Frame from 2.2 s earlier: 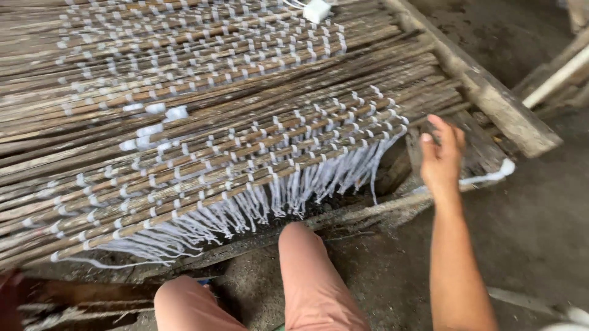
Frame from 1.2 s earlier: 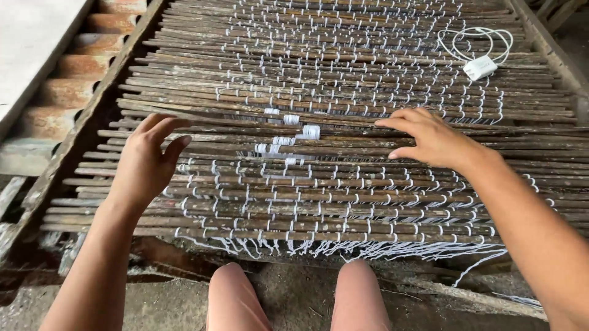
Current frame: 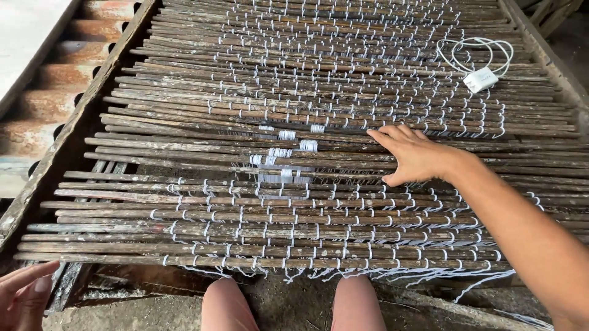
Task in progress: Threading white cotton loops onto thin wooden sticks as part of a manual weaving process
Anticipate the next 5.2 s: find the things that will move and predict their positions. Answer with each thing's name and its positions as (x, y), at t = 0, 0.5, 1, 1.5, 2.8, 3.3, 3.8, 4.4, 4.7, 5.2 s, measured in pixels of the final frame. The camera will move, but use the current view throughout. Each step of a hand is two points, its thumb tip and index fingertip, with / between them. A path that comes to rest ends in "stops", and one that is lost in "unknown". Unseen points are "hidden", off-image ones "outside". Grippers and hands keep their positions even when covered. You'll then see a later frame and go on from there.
bundle of wooden sticks with bunched white loops: (327, 154) (327, 156) (325, 160) (323, 154) hidden outside outside outside outside outside
left hand: (45, 276)/(52, 264) (18, 299)/(33, 287) (14, 303)/(26, 295) (41, 309)/(48, 298) unknown

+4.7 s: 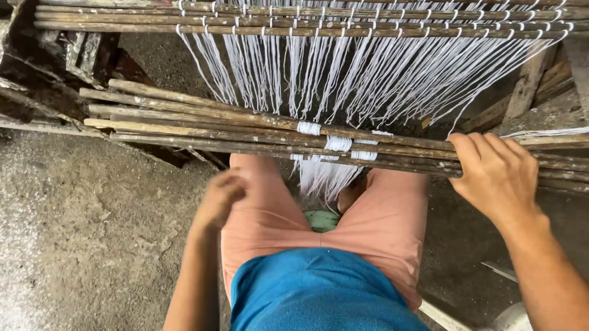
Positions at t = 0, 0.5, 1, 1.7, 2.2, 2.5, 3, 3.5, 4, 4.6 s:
bundle of wooden sticks with bunched white loops: (345, 145) (322, 207) (327, 224) (416, 209) (546, 165) (546, 165) (546, 165) (546, 165) (320, 205) (333, 200)
group of wooden sticks with spaced hanging strings: (327, 18) (327, 18) (327, 18) (327, 18) (347, 30) (343, 17) outside outside stops
single thin wooden stick: hidden hidden hidden hidden hidden hidden hidden hidden (336, 214) (337, 129)
bunch of white cotton loops: hidden hidden hidden hidden hidden hidden hidden hidden (318, 198) (330, 137)
left hand: (243, 187)/(249, 185) (260, 196)/(252, 169) (271, 206)/(264, 201) (246, 172)/(255, 169) unknown
right hand: (463, 159)/(457, 141) (360, 241)/(363, 210) (368, 257)/(356, 216) (379, 188)/(366, 185) (569, 72)/outside (561, 44)/outside (559, 1)/outside (549, 16)/outside (367, 208)/(363, 207) (405, 128)/(395, 119)

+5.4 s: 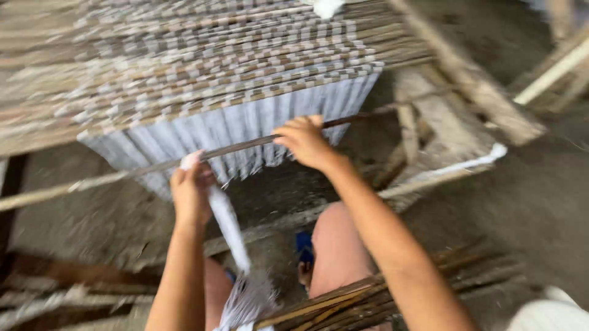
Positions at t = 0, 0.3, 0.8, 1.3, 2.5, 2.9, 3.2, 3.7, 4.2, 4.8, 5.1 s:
bunch of white cotton loops: (216, 202) (217, 174) (212, 174) (215, 177) (200, 180) (186, 187) (185, 178) (184, 175) (188, 182) (187, 177) (187, 175)
left hand: (200, 159)/(204, 159) (196, 148)/(212, 156) (214, 162)/(215, 163) (206, 163)/(209, 165) (203, 175)/(201, 172) (164, 162)/(170, 180) (163, 152)/(171, 166) (162, 148)/(168, 164) (164, 153)/(172, 165) (182, 165)/(187, 166) (179, 162)/(183, 165)
right hand: (276, 140)/(274, 136) (271, 129)/(270, 128) (255, 149)/(252, 149) (226, 155)/(225, 152) (212, 162)/(206, 158) (248, 146)/(239, 153) (338, 115)/(333, 122) (381, 102)/(377, 107) (368, 118)/(352, 128) (199, 164)/(198, 158) (192, 159)/(191, 157)

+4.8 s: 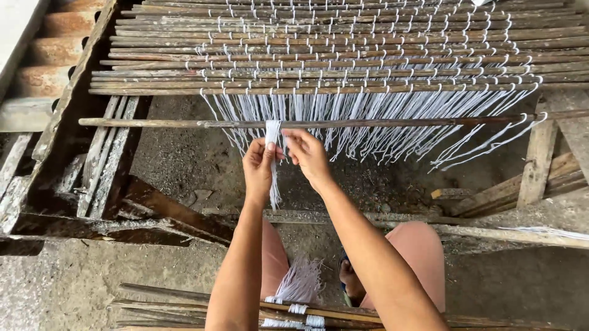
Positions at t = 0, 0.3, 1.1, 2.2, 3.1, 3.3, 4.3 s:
right hand: (286, 144)/(286, 137) (281, 137)/(281, 135) (312, 130)/(309, 132) (339, 156)/(329, 164) (331, 139)/(329, 135) (320, 144)/(322, 133) (313, 128)/(316, 126)

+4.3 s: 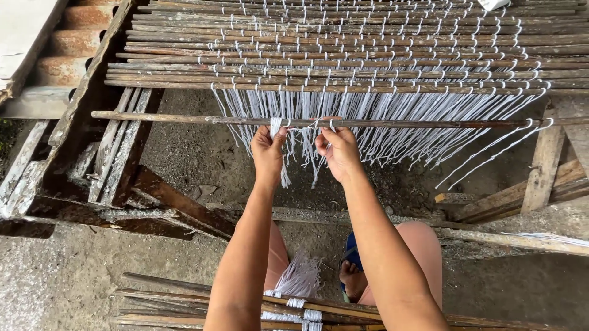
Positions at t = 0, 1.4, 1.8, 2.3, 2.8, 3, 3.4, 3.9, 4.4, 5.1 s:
left hand: (281, 128)/(280, 132) (276, 137)/(276, 143) (279, 131)/(284, 148) (279, 135)/(283, 151) (281, 139)/(284, 142) (281, 135)/(283, 138) (275, 139)/(279, 141) (275, 141)/(280, 143) stops
right hand: (320, 126)/(322, 124) (372, 133)/(364, 141) (473, 134)/(465, 142) (485, 133)/(470, 141) (391, 195)/(382, 203) (350, 214)/(358, 222) (287, 140)/(291, 132) (291, 133)/(293, 132) (378, 134)/(366, 140) (440, 131)/(420, 142)

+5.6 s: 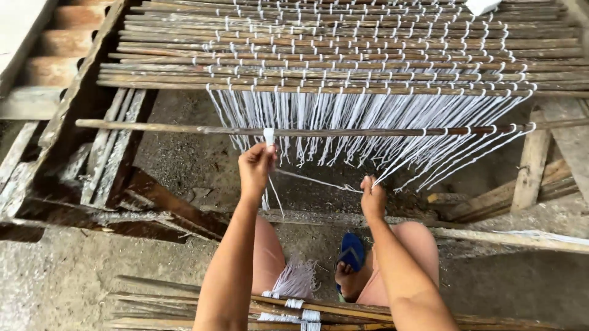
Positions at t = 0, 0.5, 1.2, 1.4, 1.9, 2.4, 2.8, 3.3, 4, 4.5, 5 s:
left hand: (272, 147)/(276, 150) (268, 144)/(275, 145) (267, 143)/(272, 147) (265, 141)/(271, 145) (267, 142)/(272, 144) (265, 141)/(271, 141) (266, 142)/(270, 142) (266, 143)/(270, 143) (259, 144)/(265, 144) stops
right hand: (370, 177)/(364, 187) (331, 221)/(345, 221) (272, 139)/(273, 134) (296, 133)/(296, 130) (278, 135)/(281, 141) (290, 133)/(293, 132) (338, 137)/(326, 142) (385, 134)/(369, 146) (297, 212)/(306, 225) (265, 139)/(265, 141) (266, 144)/(269, 139)

